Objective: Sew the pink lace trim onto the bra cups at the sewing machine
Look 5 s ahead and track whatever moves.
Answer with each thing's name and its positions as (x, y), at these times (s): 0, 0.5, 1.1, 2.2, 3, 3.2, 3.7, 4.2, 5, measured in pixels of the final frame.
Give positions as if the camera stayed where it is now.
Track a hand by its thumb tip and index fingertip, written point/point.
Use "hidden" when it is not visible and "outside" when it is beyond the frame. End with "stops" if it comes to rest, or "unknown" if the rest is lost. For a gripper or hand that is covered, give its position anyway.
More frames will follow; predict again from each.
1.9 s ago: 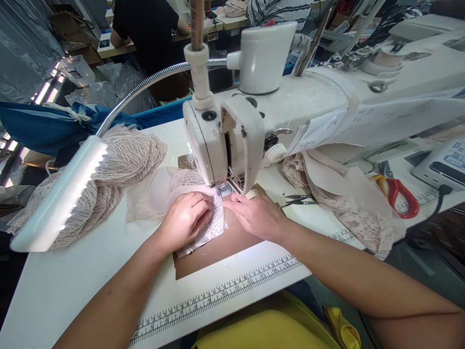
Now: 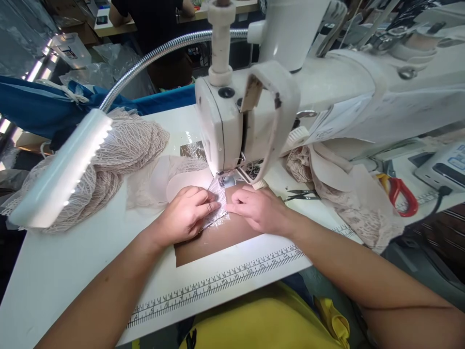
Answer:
pink lace bra cup: (193, 189) (194, 189) (193, 189) (191, 181) (186, 174) (189, 175) (200, 197) (199, 197) (203, 195)
left hand: (205, 212)/(222, 207) (210, 213)/(229, 211) (212, 216)/(228, 215) (213, 205)/(224, 195) (210, 195)/(217, 185) (210, 199)/(212, 188) (223, 216)/(223, 206) (225, 212)/(219, 208) (218, 200)/(220, 204)
right hand: (241, 207)/(226, 209) (240, 208)/(227, 212) (239, 209)/(227, 213) (239, 199)/(228, 199) (238, 196)/(225, 194) (238, 195)/(226, 194) (243, 196)/(230, 196) (234, 213)/(237, 217) (238, 204)/(227, 204)

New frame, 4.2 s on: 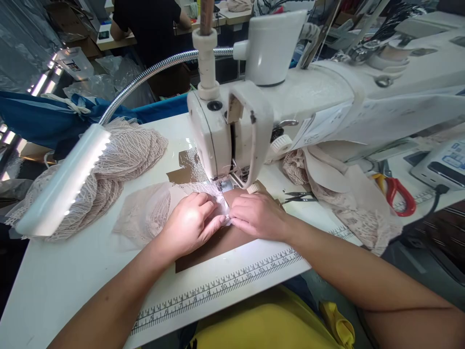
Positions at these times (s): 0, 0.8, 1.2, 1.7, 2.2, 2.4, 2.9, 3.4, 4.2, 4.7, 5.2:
pink lace bra cup: (198, 202) (202, 200) (200, 198) (200, 196) (198, 196) (198, 195) (193, 192) (191, 191) (187, 185) (181, 182) (161, 195)
left hand: (223, 217)/(218, 212) (215, 205)/(218, 208) (223, 210)/(224, 203) (222, 207)/(223, 194) (221, 211)/(223, 200) (223, 213)/(223, 198) (221, 211)/(222, 197) (221, 213)/(224, 202) (216, 206)/(222, 196) (207, 198)/(211, 189) (194, 199)/(200, 194)
right hand: (232, 217)/(235, 221) (235, 208)/(225, 208) (236, 209)/(228, 214) (233, 206)/(229, 212) (233, 206)/(228, 209) (232, 207)/(230, 211) (231, 206)/(225, 203) (227, 209)/(230, 217) (227, 206)/(226, 210) (226, 207)/(220, 200) (240, 214)/(229, 203)

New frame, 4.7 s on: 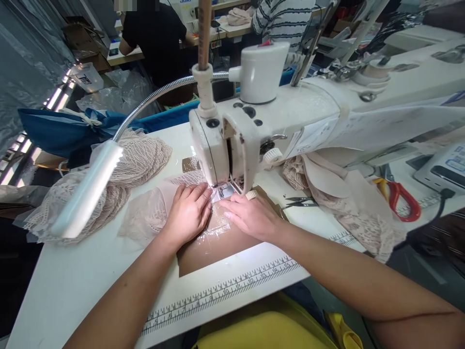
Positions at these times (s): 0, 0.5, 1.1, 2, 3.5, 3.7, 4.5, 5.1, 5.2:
pink lace bra cup: (185, 188) (159, 208) (197, 252) (190, 280) (207, 302) (211, 307) (211, 308) (237, 287) (237, 287)
pink lace bra cup: (143, 215) (143, 215) (143, 215) (143, 215) (143, 215) (143, 215) (143, 215) (172, 247) (173, 248)
small black thread snips: (299, 202) (299, 202) (295, 199) (213, 222) (224, 227) (225, 237) (215, 237) (228, 252) (235, 243)
left hand: (209, 203)/(213, 195) (196, 204)/(202, 200) (192, 219)/(186, 192) (199, 235)/(208, 227) (189, 245)/(191, 237) (199, 268)/(204, 256) (210, 245)/(208, 249) (175, 219)/(172, 212) (178, 221)/(176, 225)
right hand: (228, 212)/(221, 206) (241, 219)/(230, 208) (306, 206)/(292, 201) (219, 227)/(205, 217) (212, 238)/(218, 241) (213, 249)/(213, 249) (208, 243)/(208, 243) (233, 254)/(232, 262) (240, 243)/(239, 250)

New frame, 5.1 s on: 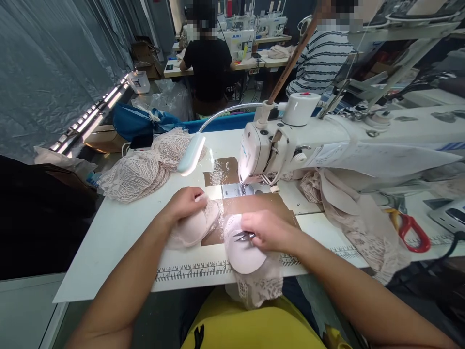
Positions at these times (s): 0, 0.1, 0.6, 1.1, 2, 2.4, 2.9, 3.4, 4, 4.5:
pink lace bra cup: (195, 225) (196, 225) (192, 234) (198, 237) (203, 239) (202, 241) (200, 235) (206, 235) stops
small black thread snips: (245, 236) (252, 229) (231, 208) (235, 207) (228, 209) (230, 202) (225, 206) stops
left hand: (206, 200)/(203, 196) (209, 202)/(205, 206) (212, 210)/(215, 200) (223, 216)/(218, 217) (226, 216)/(218, 222) (228, 216)/(221, 223) (204, 217)/(208, 207) (222, 214)/(224, 213) (223, 211)/(226, 213) (226, 212)/(225, 217)
right hand: (249, 239)/(247, 243) (256, 230)/(255, 235) (219, 213)/(228, 218) (224, 211)/(224, 213) (226, 212)/(226, 213) (224, 209)/(223, 206) (221, 215)/(229, 222) (223, 213)/(223, 215) (228, 212)/(223, 207) (226, 212)/(225, 212)

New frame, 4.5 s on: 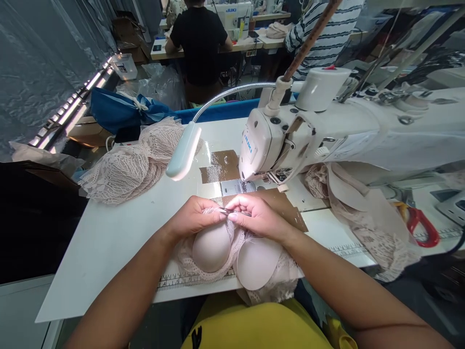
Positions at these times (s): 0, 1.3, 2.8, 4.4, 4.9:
pink lace bra cup: (210, 247) (226, 202) (217, 186) hidden hidden
small black thread snips: (228, 210) (248, 209) (276, 213) (334, 192) (313, 224)
pink lace-covered bra cup: hidden hidden hidden (340, 183) (347, 263)
left hand: (227, 215)/(226, 219) (240, 208)/(245, 195) (229, 195)/(238, 182) (180, 225)/(183, 200) (317, 221)/(311, 220)
right hand: (228, 215)/(226, 214) (256, 210)/(252, 206) (269, 224)/(276, 222) (349, 202)/(349, 200) (353, 259)/(332, 244)

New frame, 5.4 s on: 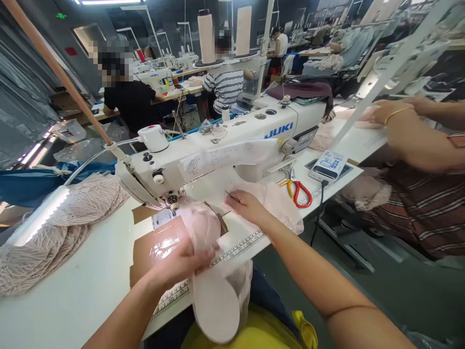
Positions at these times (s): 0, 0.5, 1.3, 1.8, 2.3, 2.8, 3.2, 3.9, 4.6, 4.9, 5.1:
small black thread snips: (234, 198) (214, 187) (127, 277) (232, 194) stops
pink bra cup with mesh and lace: (201, 225) (92, 298) (80, 293) (37, 326) (67, 307) (49, 314) stops
pink lace-covered bra cup: (220, 301) outside outside outside (133, 347) (172, 251) (144, 287) (145, 321) (139, 310) (143, 293) (156, 271)
left hand: (214, 250)/(211, 259) (29, 347)/(100, 308) (101, 319)/(121, 286) (93, 310)/(106, 280) (117, 280)/(122, 260) (105, 307)/(97, 269) (113, 314)/(123, 317) (130, 310)/(138, 328) (93, 296)/(125, 294) (144, 312)/(156, 282) outside
right hand: (225, 198)/(230, 207) (195, 192)/(199, 195) (78, 315)/(99, 319) (154, 275)/(144, 244) (132, 314)/(139, 321) (167, 291)/(172, 290) (164, 263)/(168, 264) (148, 299)/(151, 277) (160, 278)/(172, 285) (149, 284)/(161, 294) (162, 254)/(170, 251)

